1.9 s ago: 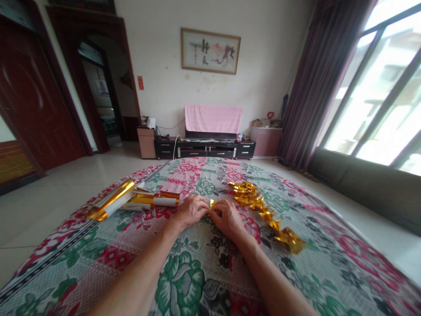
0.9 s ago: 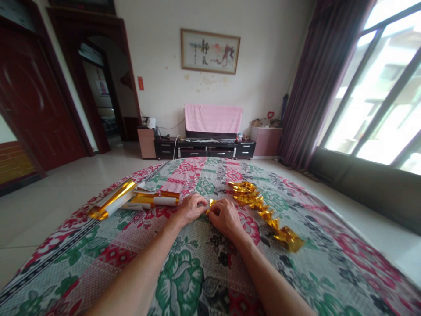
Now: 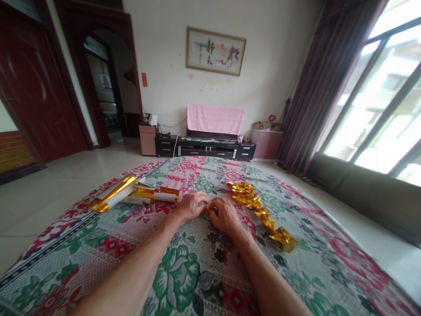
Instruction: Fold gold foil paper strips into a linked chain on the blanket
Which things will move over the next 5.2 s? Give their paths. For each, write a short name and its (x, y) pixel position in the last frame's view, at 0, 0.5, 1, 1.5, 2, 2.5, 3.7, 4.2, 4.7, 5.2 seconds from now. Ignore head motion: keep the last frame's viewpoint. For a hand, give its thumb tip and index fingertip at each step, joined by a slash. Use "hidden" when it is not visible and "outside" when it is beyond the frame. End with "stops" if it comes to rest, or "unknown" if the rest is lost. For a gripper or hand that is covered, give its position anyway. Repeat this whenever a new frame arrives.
left hand: (205, 205)/(209, 206) (203, 211)/(207, 213) (204, 210)/(205, 213) (204, 211)/(206, 213) (203, 211)/(206, 213) (203, 212)/(206, 213) (202, 211)/(205, 214) (195, 210)/(204, 214) (197, 212)/(203, 215) (201, 212)/(204, 215)
right hand: (211, 210)/(210, 211) (216, 209)/(212, 211) (216, 210)/(214, 212) (212, 220)/(206, 219) (209, 217)/(206, 220) (209, 212)/(209, 215) stops

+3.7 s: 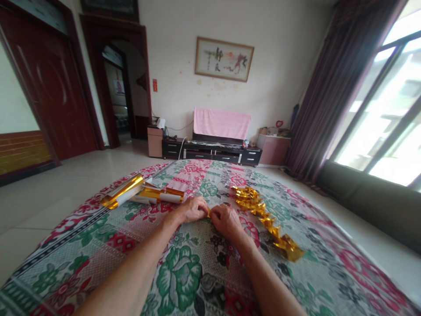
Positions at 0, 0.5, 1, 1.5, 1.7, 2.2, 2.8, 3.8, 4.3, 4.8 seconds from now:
right hand: (215, 214)/(212, 217) (214, 214)/(211, 217) (215, 213)/(212, 216) (216, 214)/(212, 217) (216, 214)/(213, 217) (221, 211)/(213, 209) (214, 214)/(211, 215) stops

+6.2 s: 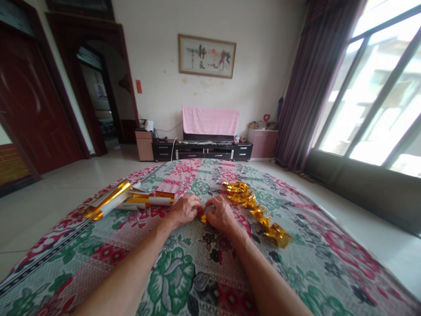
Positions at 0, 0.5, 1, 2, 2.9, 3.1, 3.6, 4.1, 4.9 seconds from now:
left hand: (196, 209)/(201, 213) (196, 209)/(200, 208) (197, 210)/(202, 212) (200, 211)/(203, 211) (201, 219)/(203, 219) (202, 217)/(204, 218) (203, 217)/(204, 218) (205, 214)/(205, 216) (205, 212)/(203, 216)
right hand: (211, 210)/(206, 207) (210, 210)/(205, 210) (213, 207)/(210, 207) (211, 220)/(203, 219) (210, 216)/(201, 219) (209, 215)/(203, 220) (210, 216)/(202, 218) stops

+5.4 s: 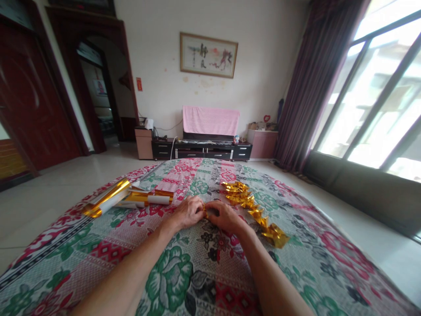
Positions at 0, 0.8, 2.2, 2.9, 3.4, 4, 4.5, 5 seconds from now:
right hand: (210, 216)/(202, 210) (213, 217)/(202, 210) (208, 216)/(202, 207) (210, 216)/(204, 207) (209, 216)/(204, 209) (213, 207)/(206, 206) (212, 210)/(205, 207) (214, 206)/(206, 202)

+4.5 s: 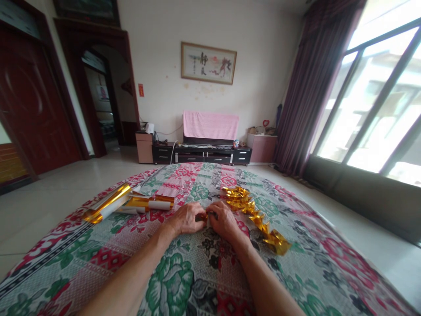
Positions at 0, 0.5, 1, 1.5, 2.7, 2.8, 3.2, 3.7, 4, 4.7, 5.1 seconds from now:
small folded gold foil paper: (207, 217) (206, 215) (204, 213) (202, 214) stops
left hand: (203, 223)/(205, 221) (198, 218)/(204, 219) (194, 214)/(203, 216) (193, 213)/(203, 217) (195, 212)/(200, 215) (196, 212)/(200, 215) (195, 213)/(198, 216) stops
right hand: (213, 216)/(206, 213) (214, 212)/(207, 208) (211, 214)/(206, 216) (211, 215)/(204, 215) (201, 223)/(199, 219) (201, 222)/(199, 219) (201, 221)/(199, 220) (202, 216)/(200, 219) stops

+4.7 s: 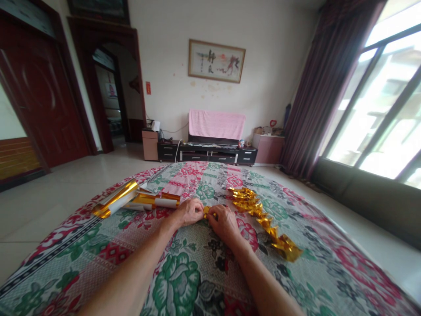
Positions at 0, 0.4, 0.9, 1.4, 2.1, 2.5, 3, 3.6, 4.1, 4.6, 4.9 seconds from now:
left hand: (202, 213)/(202, 218) (202, 214)/(203, 217) (201, 211)/(203, 217) (201, 214)/(203, 216) (200, 214)/(203, 216) (202, 214)/(203, 216) (202, 215)/(204, 214) (203, 214)/(206, 215) (201, 209)/(207, 209) (204, 212)/(207, 211) (203, 214)/(206, 214)
right hand: (210, 215)/(209, 217) (210, 216)/(208, 217) (210, 215)/(208, 217) (210, 215)/(208, 217) (210, 216)/(208, 217) (209, 215)/(209, 218) (212, 213)/(208, 217) (213, 214)/(208, 215) (213, 217)/(206, 211) (216, 216)/(211, 204) (216, 215)/(211, 211)

